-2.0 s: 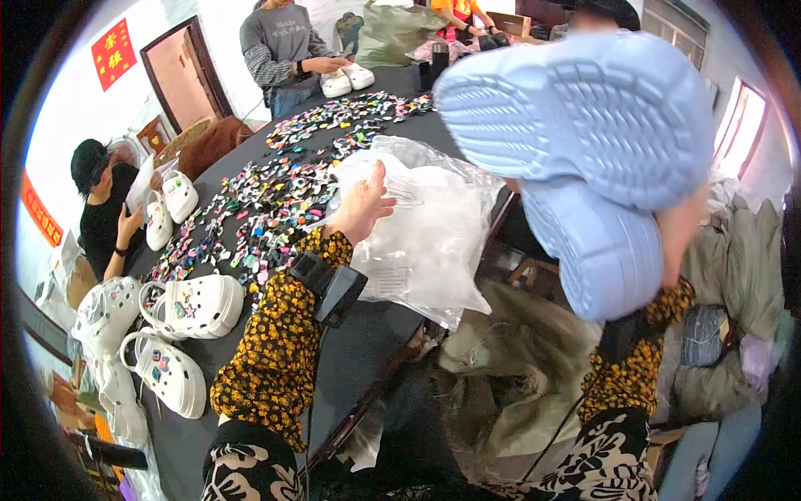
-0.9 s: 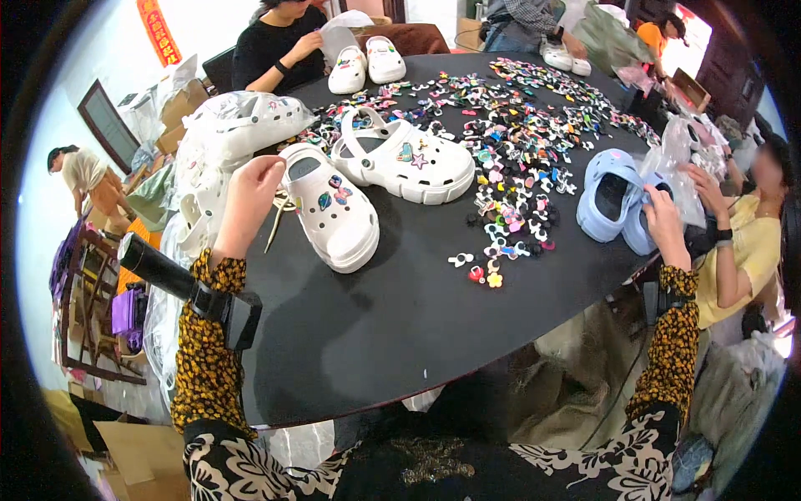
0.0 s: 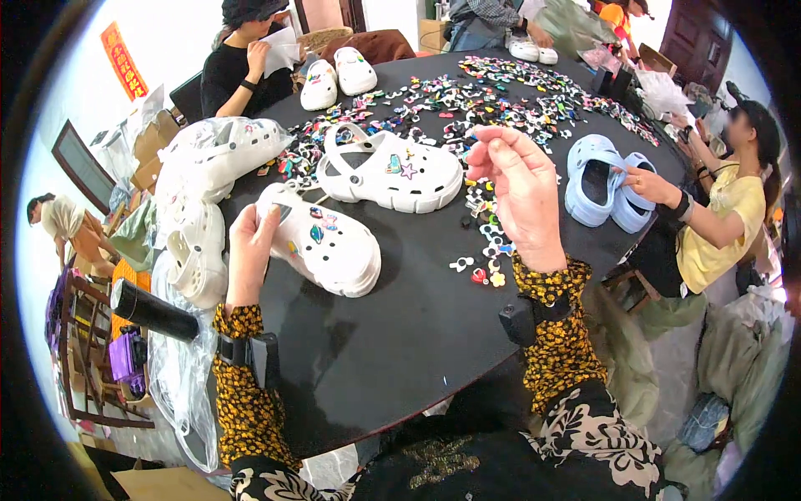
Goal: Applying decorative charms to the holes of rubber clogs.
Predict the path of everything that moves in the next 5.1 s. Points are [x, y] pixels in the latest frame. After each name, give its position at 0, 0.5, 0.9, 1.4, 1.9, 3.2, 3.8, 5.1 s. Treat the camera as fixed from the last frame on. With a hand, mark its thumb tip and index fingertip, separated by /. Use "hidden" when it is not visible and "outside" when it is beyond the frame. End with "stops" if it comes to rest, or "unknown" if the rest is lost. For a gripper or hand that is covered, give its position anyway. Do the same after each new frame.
white clog with planet and drink charms: [319, 240] [321, 241] [315, 245] [315, 249] [316, 243] [336, 210] [316, 205] [294, 139]
left hand: [277, 211]/[278, 208] [285, 202]/[287, 192] [284, 218]/[291, 216] [277, 233]/[285, 230] [287, 219]/[293, 220] [287, 142]/[298, 146] [310, 112]/[323, 108] [352, 122]/[339, 108]
right hand: [493, 142]/[475, 135] [461, 157]/[448, 152] [442, 174]/[428, 172] [437, 183]/[423, 181] [445, 176]/[433, 173] [411, 243]/[401, 190] [442, 184]/[445, 166] [459, 173]/[471, 154]

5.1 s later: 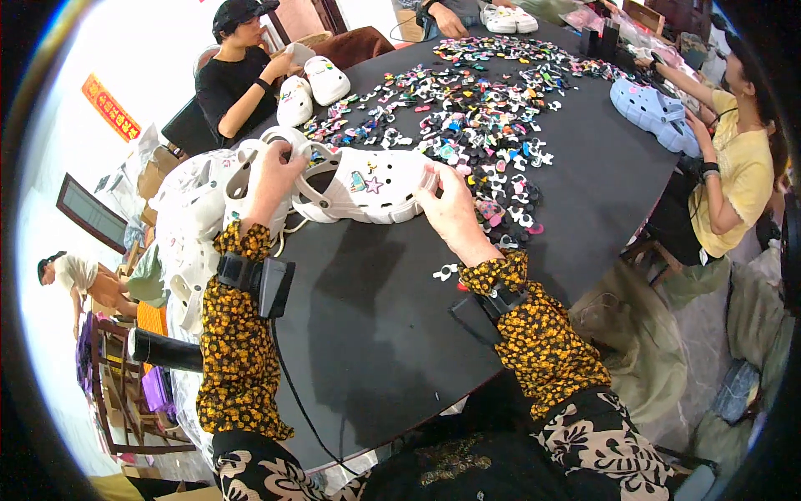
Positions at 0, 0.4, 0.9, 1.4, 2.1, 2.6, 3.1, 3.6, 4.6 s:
white clog with planet and drink charms: [257, 182] [246, 189] [264, 252] [263, 257] [248, 299] [277, 351] [258, 369] [268, 346] [275, 368]
white clog with roller skate charm: [365, 185] [359, 178] [372, 202] [388, 220] [414, 230] [424, 280] [428, 306] [427, 305] [397, 340]
left hand: [302, 157]/[290, 144] [283, 155]/[280, 144] [279, 171]/[273, 158] [235, 217]/[244, 197] [271, 303]/[236, 245] [269, 267]/[261, 273] [297, 337]/[275, 297] [304, 360]/[306, 349] [266, 447]/[253, 449]
right hand: [420, 189]/[432, 164] [418, 179]/[438, 153] [436, 162]/[445, 145] [442, 168]/[436, 160] [453, 188]/[439, 184] [430, 216]/[412, 207] [409, 245]/[392, 231] [406, 242]/[390, 233] [370, 280]/[357, 265]

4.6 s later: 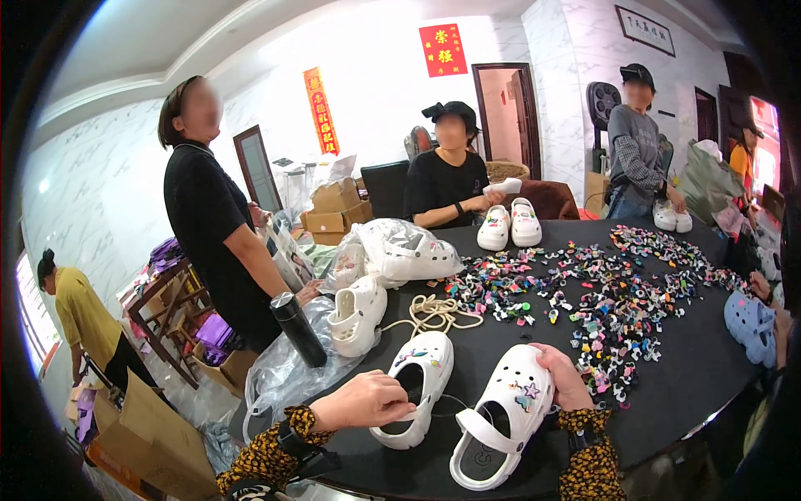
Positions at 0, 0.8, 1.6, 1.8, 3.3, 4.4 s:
left hand: [413, 410]/[395, 408] [487, 389]/[490, 383] [473, 413]/[492, 363] [471, 425]/[512, 385] outside [376, 495]/[386, 491]
right hand: [539, 355]/[528, 347] [565, 324]/[560, 329] [563, 325]/[547, 339] [560, 327]/[544, 340] [551, 336]/[538, 351] [552, 346]/[539, 358]

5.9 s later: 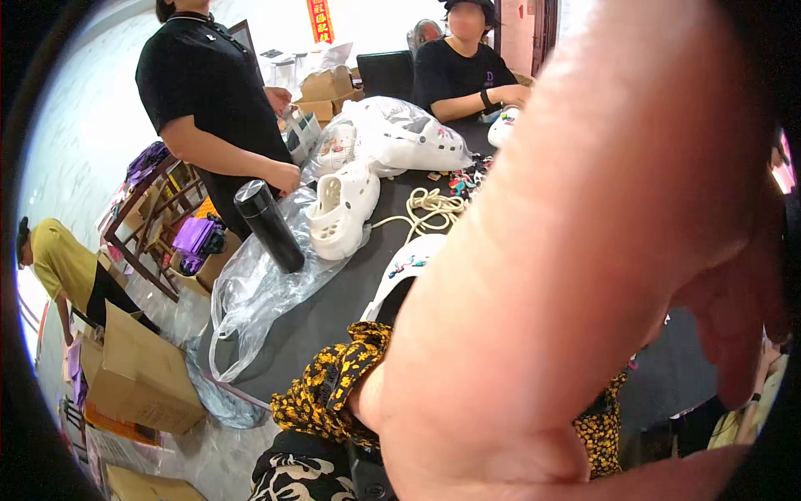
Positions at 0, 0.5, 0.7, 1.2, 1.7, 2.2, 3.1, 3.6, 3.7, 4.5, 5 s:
white clog with roller skate charm: [516, 353] [516, 353] [516, 353] [516, 353] [516, 353] [516, 353] [516, 353] [522, 339] [523, 342] [511, 336] [486, 321]
left hand: [620, 420]/[663, 378] [624, 414]/[653, 373] [630, 418]/[659, 379] outside outside outside outside [538, 414]/[528, 388] [536, 418]/[525, 392] [523, 404]/[531, 371] [490, 354]/[512, 344]
right hand: [587, 290]/[585, 275] [593, 271]/[577, 278] [601, 271]/[584, 286] [607, 269]/[589, 282] [599, 270]/[582, 283] [588, 272]/[571, 285] [589, 271]/[572, 284] [592, 271]/[575, 282] [592, 272]/[576, 283] [585, 268]/[573, 273] [586, 269]/[573, 268]

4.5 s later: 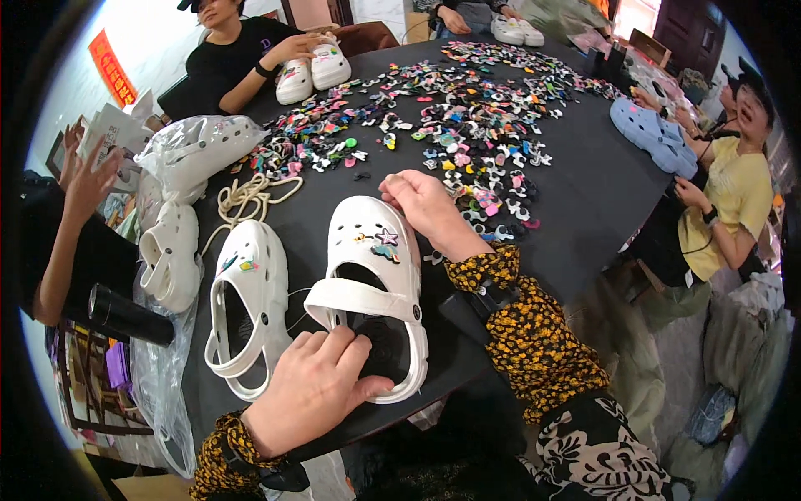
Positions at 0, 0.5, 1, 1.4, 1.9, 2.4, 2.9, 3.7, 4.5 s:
white clog with roller skate charm: [369, 294] [338, 293] [290, 325] [303, 336] [276, 292] [301, 306] [305, 298] [316, 302] [316, 305]
purple star charm: [387, 237] [387, 237] [387, 237] [387, 237] [387, 237] [387, 237] [387, 237] [340, 276] hidden
left hand: [381, 391]/[362, 350] [301, 356]/[315, 332] [225, 369]/[234, 337] [275, 387]/[278, 325] [291, 350]/[266, 304] [353, 365]/[329, 322] [252, 292]/[270, 274] [303, 300]/[303, 267] [299, 306]/[301, 272]
right hand: [387, 177]/[382, 190] [381, 180]/[371, 187] [341, 247]/[338, 241] [345, 247]/[343, 245] [343, 237]/[330, 206] [338, 232]/[332, 217] [351, 212]/[342, 201] [328, 246]/[329, 248] [316, 268]/[328, 264]

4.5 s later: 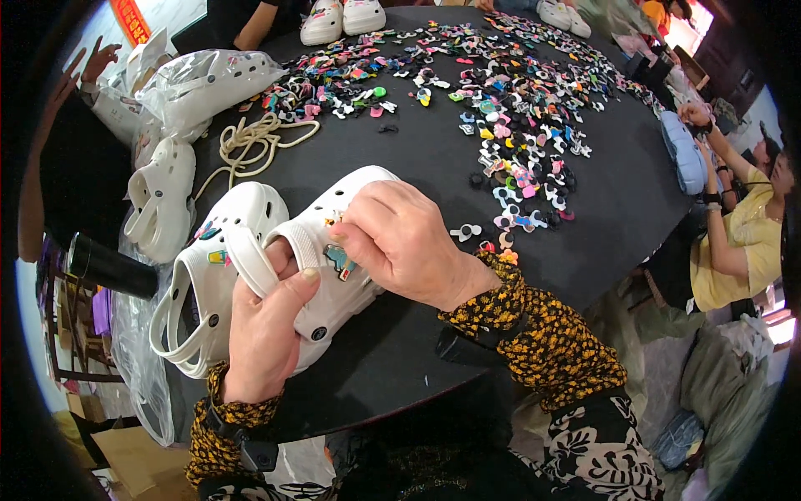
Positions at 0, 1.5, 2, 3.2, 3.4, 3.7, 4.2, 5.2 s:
white clog with roller skate charm: [319, 266] [321, 275] [323, 286] [325, 273] [325, 271] [323, 272] [337, 257] [358, 247]
left hand: [311, 278]/[315, 230] [312, 279]/[322, 244] [336, 305]/[340, 285] [316, 277]/[329, 243] [316, 279]/[326, 243] [314, 280]/[322, 244] [317, 271]/[326, 245] [317, 260]/[321, 227]
right hand: [338, 228]/[355, 225] [340, 206]/[372, 221] [323, 231]/[353, 224] [329, 221]/[355, 224] [332, 213]/[349, 212] [329, 226]/[348, 225] [323, 252]/[341, 248] [338, 274]/[370, 265]

